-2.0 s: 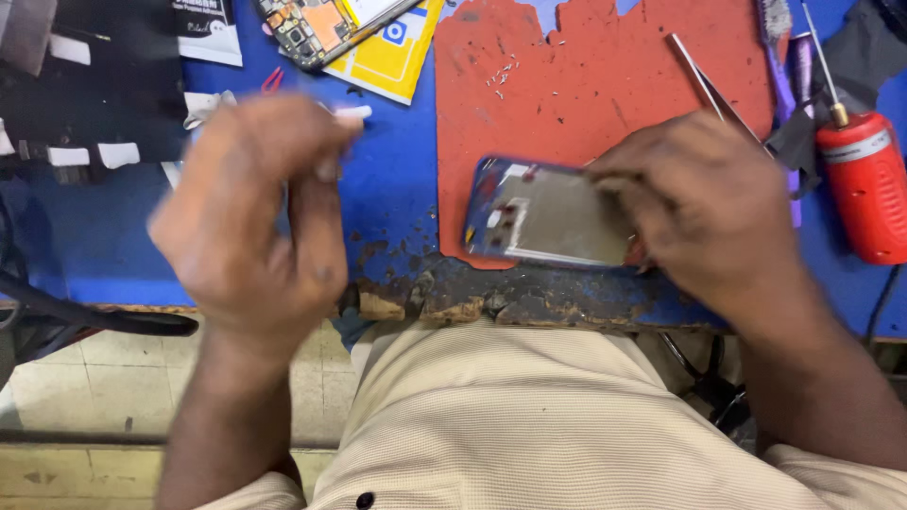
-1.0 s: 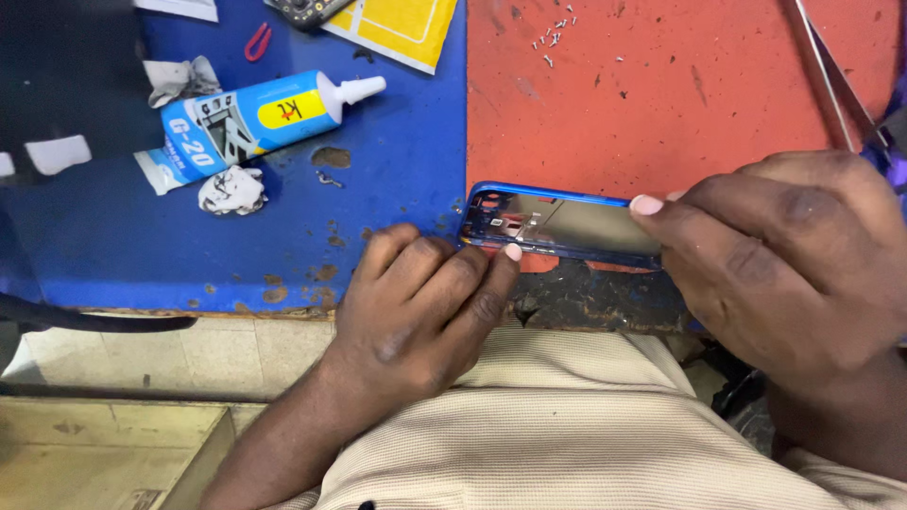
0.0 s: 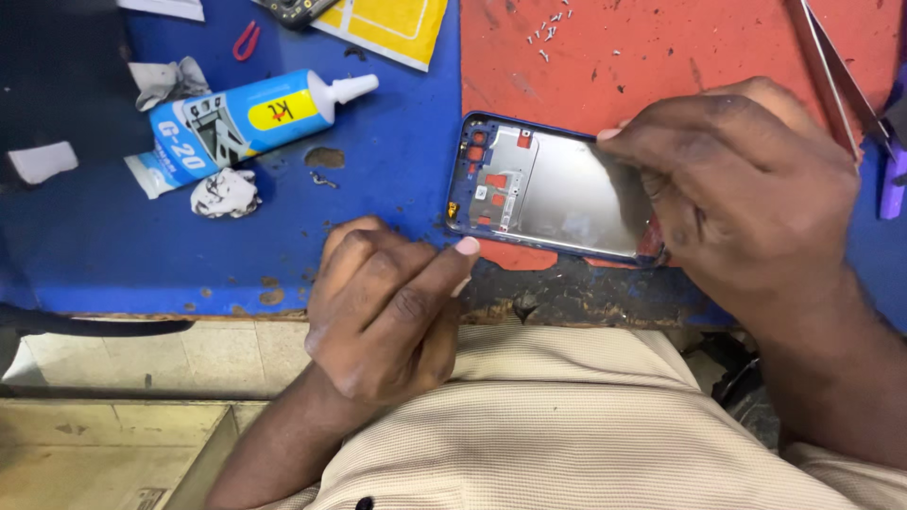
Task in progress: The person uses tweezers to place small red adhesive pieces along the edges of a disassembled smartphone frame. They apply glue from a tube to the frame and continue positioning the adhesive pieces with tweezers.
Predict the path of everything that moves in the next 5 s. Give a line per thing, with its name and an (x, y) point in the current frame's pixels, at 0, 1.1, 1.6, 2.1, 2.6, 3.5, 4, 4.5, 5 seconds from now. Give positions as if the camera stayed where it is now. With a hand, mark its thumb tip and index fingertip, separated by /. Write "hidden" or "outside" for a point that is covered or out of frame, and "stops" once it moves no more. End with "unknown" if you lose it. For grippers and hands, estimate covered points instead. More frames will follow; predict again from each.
blue smartphone frame with metal plate: (558, 190) (558, 211) stops
long metal tweezers: (833, 78) (790, 94) (723, 369) (644, 372) (650, 367) (652, 374) (658, 373) (668, 361) (669, 364)
left hand: (446, 266)/(464, 237) (441, 287)/(464, 272) (446, 300)/(458, 286) (450, 302)/(459, 298) (452, 308)/(461, 299) (452, 304)/(464, 299) stops
right hand: (648, 146)/(626, 140) (823, 159)/(844, 150) (631, 339)/(660, 333) (570, 317)/(588, 310) (567, 317)/(585, 310) (569, 317)/(588, 314) (576, 314)/(593, 309) (576, 321)/(597, 310) (580, 328)/(600, 316)

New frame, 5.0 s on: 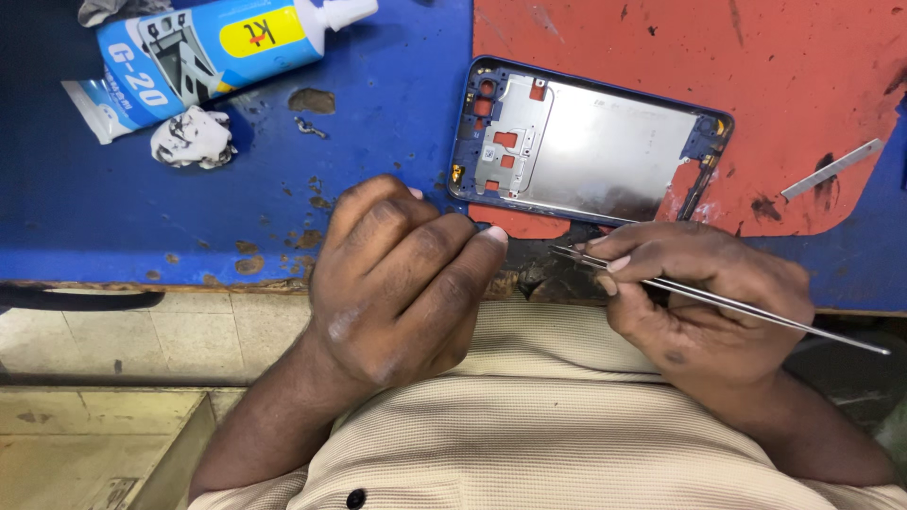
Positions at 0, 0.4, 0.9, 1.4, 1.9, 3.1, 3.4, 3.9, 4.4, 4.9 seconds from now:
long metal tweezers: (716, 300) (709, 308) (717, 307) (699, 327) (680, 348) (694, 322) (687, 329) (696, 326) (721, 338) (756, 288)
left hand: (472, 251)/(493, 235) (469, 256)/(490, 238) (469, 254)/(490, 240) (470, 253)/(492, 240) (474, 260)/(493, 240) (476, 252)/(494, 235) (481, 255)/(492, 238) (479, 255)/(493, 238) (474, 252)/(492, 235) (460, 198)/(478, 154)
right hand: (604, 277)/(628, 262) (602, 283)/(624, 264) (603, 277)/(632, 261) (590, 274)/(613, 266) (590, 294)/(608, 284) (592, 277)/(618, 267) (589, 286)/(610, 274) (592, 281)/(612, 277) (609, 298)/(637, 296) (619, 232)/(651, 228)

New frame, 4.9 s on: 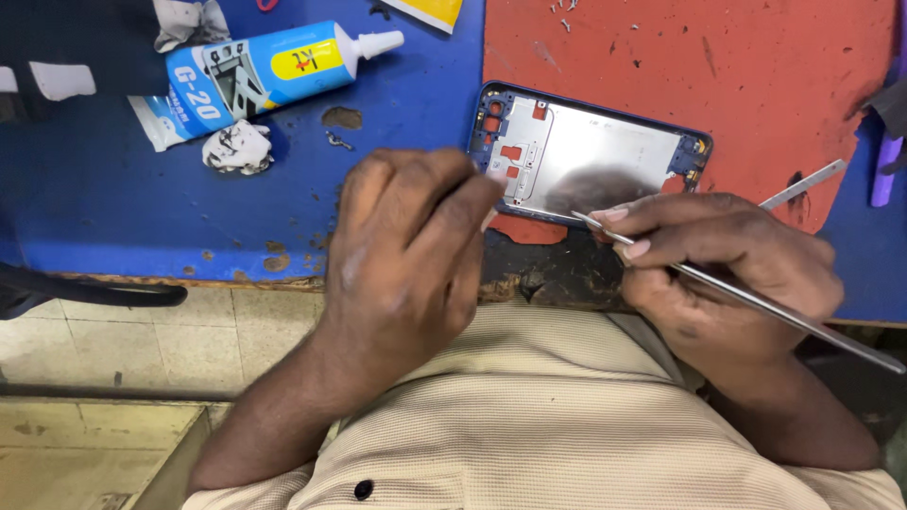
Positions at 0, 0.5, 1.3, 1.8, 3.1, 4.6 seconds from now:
blue smartphone frame with metal plate: (587, 162) (604, 158) (621, 186) (616, 190) (623, 191) (621, 195)
long metal tweezers: (737, 292) (757, 289) (704, 290) (693, 293) (704, 298) (724, 299)
left hand: (475, 209)/(494, 170) (479, 200)/(538, 134) (551, 233)/(547, 213) (559, 250)/(553, 225) (555, 257)/(553, 238) (551, 255)/(554, 238)
right hand: (617, 241)/(645, 238) (623, 260)/(683, 242) (591, 269)/(612, 260) (590, 266)/(611, 261) (601, 270)/(617, 262) (610, 278)/(642, 260)

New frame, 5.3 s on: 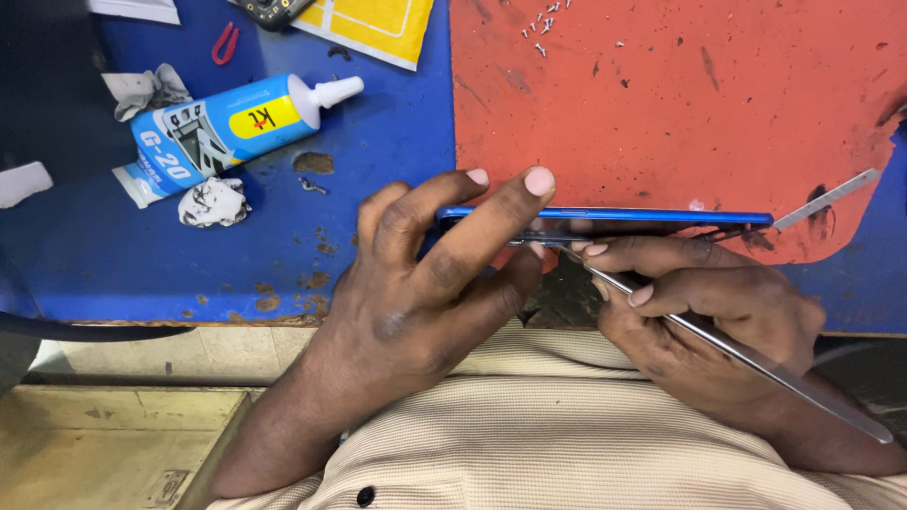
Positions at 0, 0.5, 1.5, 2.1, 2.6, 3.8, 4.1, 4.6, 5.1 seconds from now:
blue smartphone frame with metal plate: (601, 227) (598, 220) (575, 188) (569, 206) (569, 206) (631, 189) (635, 191) (631, 192) (636, 205)
long metal tweezers: (723, 343) (740, 344) (808, 310) (699, 484) (776, 385) outside outside outside outside
thin flat metal blade: (826, 198) (826, 198) (826, 198) (826, 198) (826, 198) (826, 198) (826, 198) (879, 211) (881, 196)
left hand: (525, 294)/(531, 273) (517, 293)/(531, 263) (446, 244)/(509, 157) (514, 421)/(518, 400) (397, 435)/(351, 410) (536, 263)/(529, 165) (538, 255)/(565, 141) (528, 264)/(549, 157) (539, 277)/(558, 175)
right hand: (600, 303)/(631, 292) (618, 313)/(664, 297) (754, 280)/(772, 274) (622, 473)/(608, 445) (708, 405)/(720, 383) outside outside outside outside

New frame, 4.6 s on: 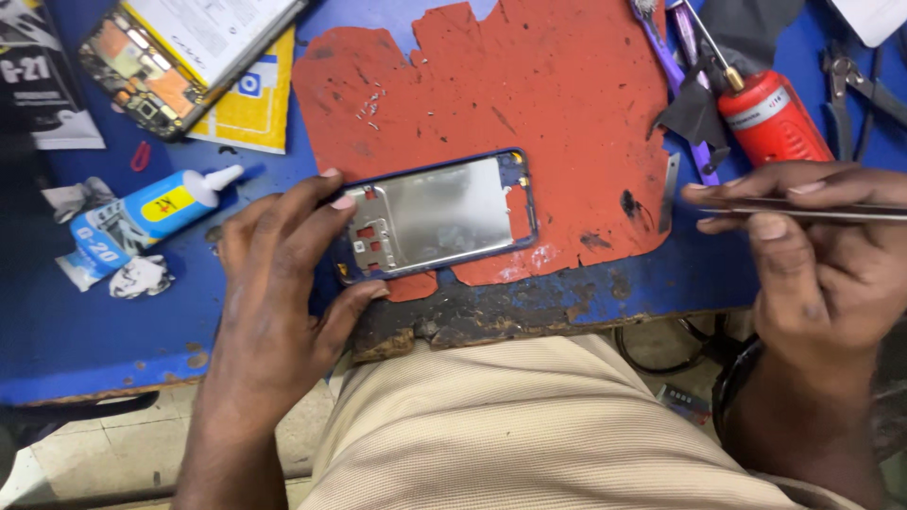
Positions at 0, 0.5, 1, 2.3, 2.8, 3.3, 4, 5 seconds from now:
blue smartphone frame with metal plate: (431, 214) (437, 223) (442, 228) (392, 252) stops
long metal tweezers: (829, 213) (748, 221) (679, 231) (514, 393) (475, 381) (479, 376) (411, 398) (427, 409)
left hand: (381, 287)/(344, 200) (395, 296)/(359, 212) (398, 306)/(367, 210) (181, 342)/(172, 338) (188, 344)/(174, 335) (193, 346)/(178, 337) (193, 347)/(175, 342) (31, 463)/outside
right hand: (764, 210)/(789, 193) (662, 204)/(704, 195) (605, 209)/(652, 205) (457, 358)/(455, 363) (422, 346)/(419, 342) (426, 351)/(425, 343) (370, 363)/(355, 361) (389, 367)/(369, 368)

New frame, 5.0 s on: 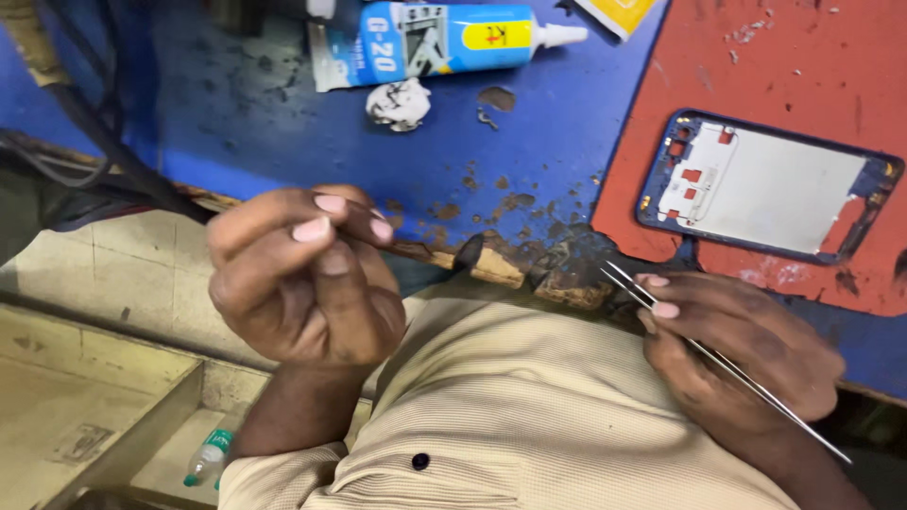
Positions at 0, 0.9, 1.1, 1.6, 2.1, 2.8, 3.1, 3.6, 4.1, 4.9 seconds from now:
long metal tweezers: (726, 363) (731, 374) (758, 364) (763, 341) (752, 360) (800, 400) (823, 407) (824, 393) (858, 386) outside
left hand: (333, 244)/(311, 232) (331, 213)/(333, 184) (316, 203)/(319, 192) (224, 154)/(213, 144) (173, 90)/(147, 85) (365, 196)/(374, 199) (474, 209)/(509, 195) (428, 30)/outside outside (712, 300)/(776, 286)
right hand: (646, 307)/(666, 299) (649, 324)/(688, 320) (692, 340)/(711, 350) (729, 336)/(768, 309) (707, 337)/(746, 329) (712, 340)/(769, 337) (730, 337)/(777, 339) (745, 328)/(793, 332) (767, 332)/(805, 335) outside

